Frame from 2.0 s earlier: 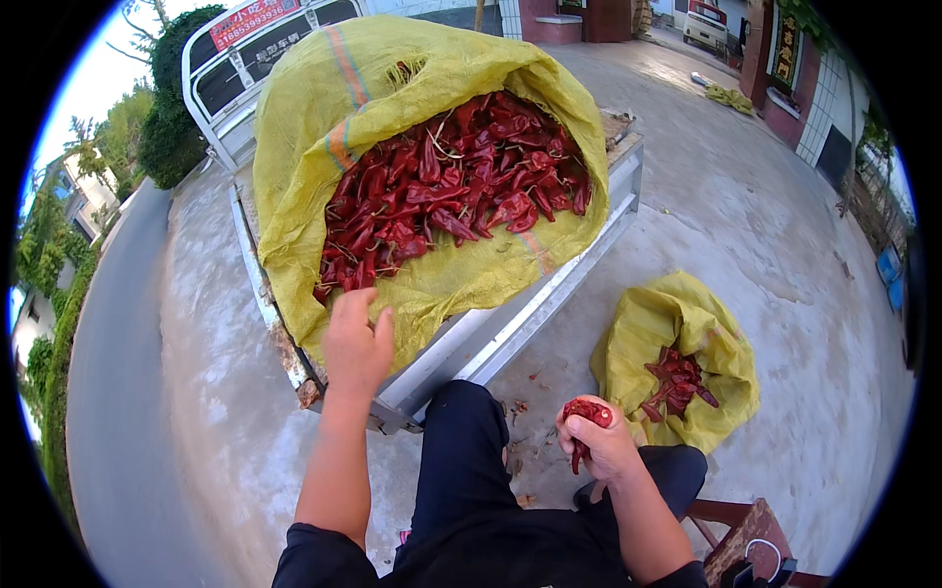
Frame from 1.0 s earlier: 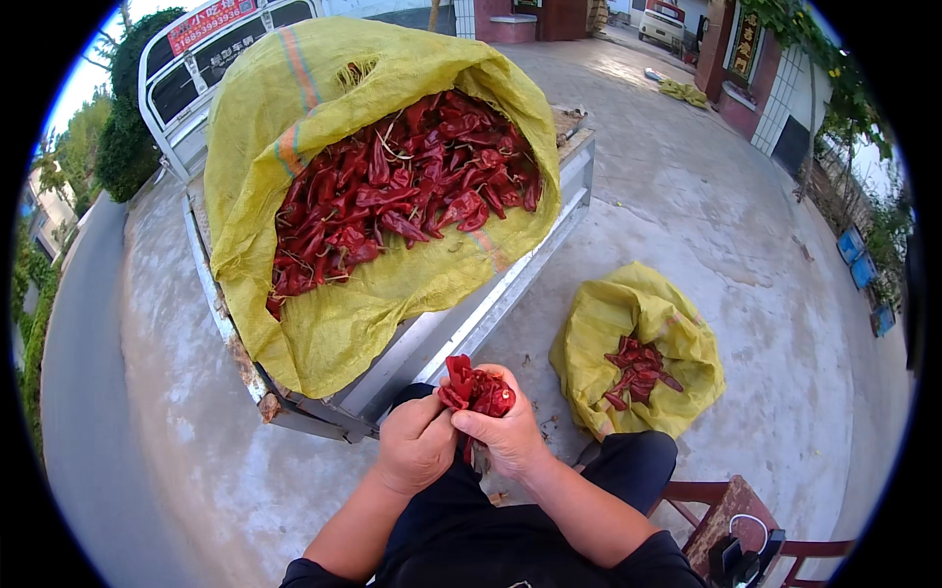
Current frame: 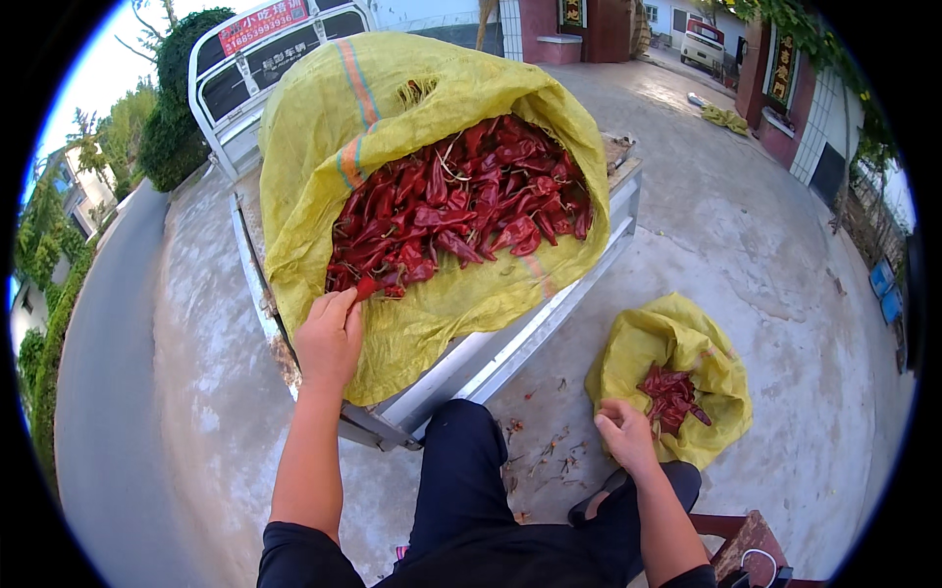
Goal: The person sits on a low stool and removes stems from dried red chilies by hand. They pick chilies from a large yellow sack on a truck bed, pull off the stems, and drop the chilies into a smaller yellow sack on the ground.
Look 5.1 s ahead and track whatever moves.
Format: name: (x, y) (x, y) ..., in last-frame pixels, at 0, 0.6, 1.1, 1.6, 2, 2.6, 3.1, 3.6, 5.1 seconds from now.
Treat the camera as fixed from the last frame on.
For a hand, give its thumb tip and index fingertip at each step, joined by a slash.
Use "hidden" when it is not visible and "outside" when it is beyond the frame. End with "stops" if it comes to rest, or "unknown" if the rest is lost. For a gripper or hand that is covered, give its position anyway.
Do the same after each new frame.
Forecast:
dried red chili: (364, 288) (517, 437) (521, 440) (527, 440) (540, 437) (582, 417) (526, 511) (539, 495) (568, 460)
dried red chili: hidden hidden hidden hidden hidden hidden (323, 297) (352, 288) (546, 457)
left hand: (349, 306)/(347, 291) (493, 445)/(491, 420) (506, 431)/(510, 431) (513, 419)/(518, 426) (526, 434)/(527, 431) (525, 422)/(521, 411) (325, 315)/(308, 285) (354, 299)/(343, 279) (516, 448)/(522, 454)
right hand: (597, 420)/(602, 404) (507, 423)/(495, 409) (501, 450)/(511, 450) (513, 445)/(512, 456) (523, 446)/(519, 463) (571, 416)/(561, 426) (516, 501)/(513, 511) (526, 491)/(524, 498) (537, 470)/(534, 471)

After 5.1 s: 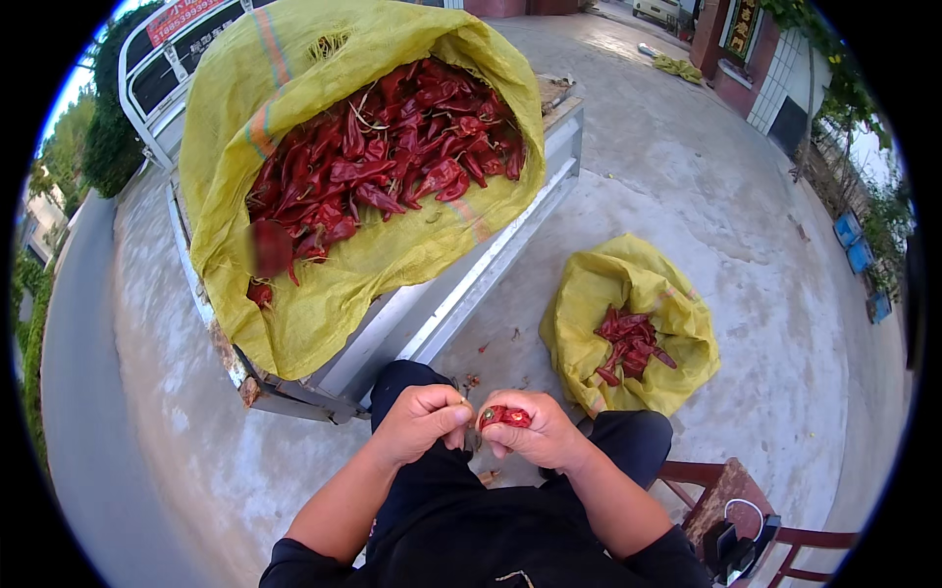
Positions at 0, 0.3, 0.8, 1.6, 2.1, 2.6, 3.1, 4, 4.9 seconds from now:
dried red chili: hidden hidden hidden hidden (325, 307) (452, 396) (452, 393) (497, 405) (457, 388)
dried red chili: hidden hidden hidden hidden hidden (259, 292) (259, 292) (263, 291) (432, 382)
left hand: (461, 409)/(470, 415) (476, 417)/(479, 396) (474, 412)/(477, 406) (315, 284)/(306, 280) (329, 338)/(321, 344) (431, 385)/(429, 363) (431, 382)/(433, 386) (258, 321)/(267, 310) (415, 383)/(410, 373)
right hand: (483, 432)/(482, 433) (490, 428)/(492, 414) (500, 422)/(493, 410) (630, 340)/(646, 307) (468, 376)/(466, 360) (443, 387)/(425, 387) (436, 405)/(441, 420) (483, 414)/(473, 417) (430, 400)/(441, 363)

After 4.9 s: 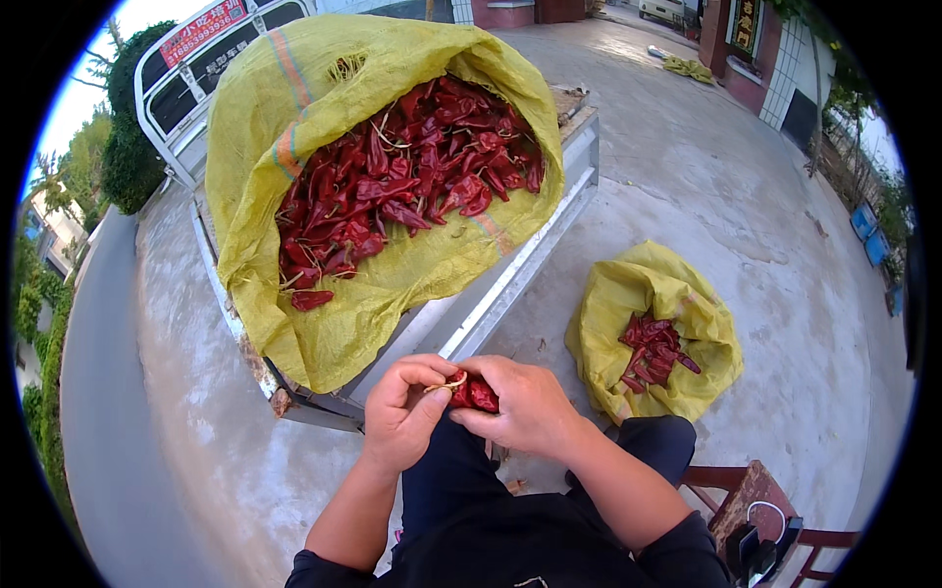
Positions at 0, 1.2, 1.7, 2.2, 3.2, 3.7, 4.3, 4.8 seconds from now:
dried red chili: (484, 397) (606, 384) hidden hidden hidden hidden hidden hidden
dried red chili: (461, 391) (593, 371) hidden hidden hidden hidden hidden hidden
dried red chili: (311, 300) (311, 300) (311, 300) (313, 300) (512, 411) (502, 404) (515, 405) (551, 394)
left hand: (443, 393)/(439, 383) (503, 387)/(496, 377) (337, 337)/(334, 317) (310, 313)/(311, 295) (487, 415)/(494, 402) (486, 393)/(491, 388) (488, 365)/(491, 368) (372, 279)/(362, 260)
right hand: (458, 409)/(469, 372) (578, 384)/(586, 379) (675, 344)/(677, 339) (626, 367)/(619, 371) (494, 422)/(493, 418) (499, 414)/(492, 411) (508, 410)/(508, 405) (542, 404)/(536, 392)

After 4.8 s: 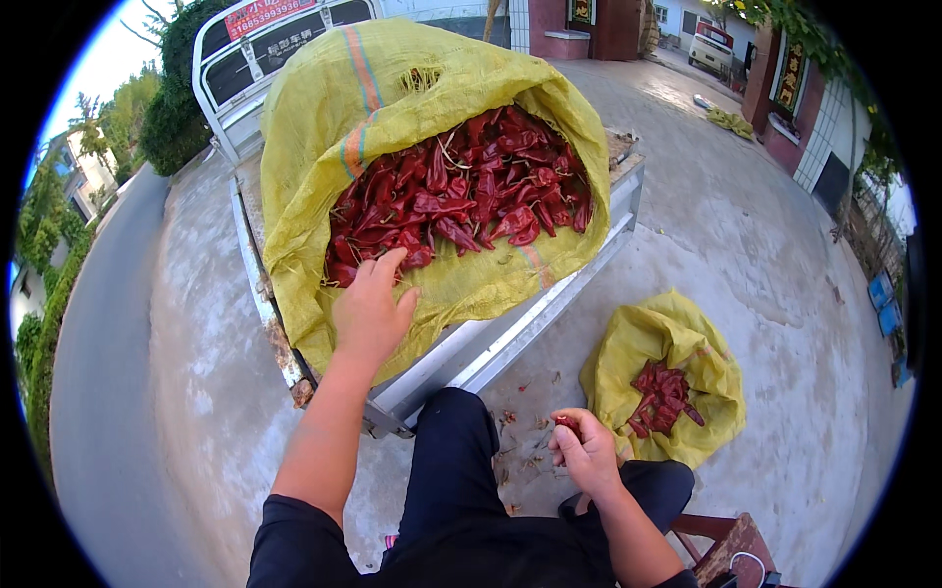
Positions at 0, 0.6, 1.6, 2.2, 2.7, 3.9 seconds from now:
dried red chili: (567, 425) (521, 409) hidden (581, 416) (538, 385) hidden
dried red chili: (415, 257) (439, 321) (519, 426) (589, 420) (543, 389) (542, 428)
dried red chili: hidden (398, 261) (398, 261) (413, 256) (424, 299) (528, 431)
left hand: (411, 291)/(405, 270) (392, 362)/(391, 353) (485, 394)/(487, 404) (400, 265)/(398, 249) (418, 323)/(407, 317) (515, 433)/(514, 425)
right hand: (556, 433)/(551, 421) (491, 411)/(504, 374) (497, 438)/(513, 434) (561, 421)/(564, 423) (512, 389)/(511, 382) (511, 445)/(519, 421)

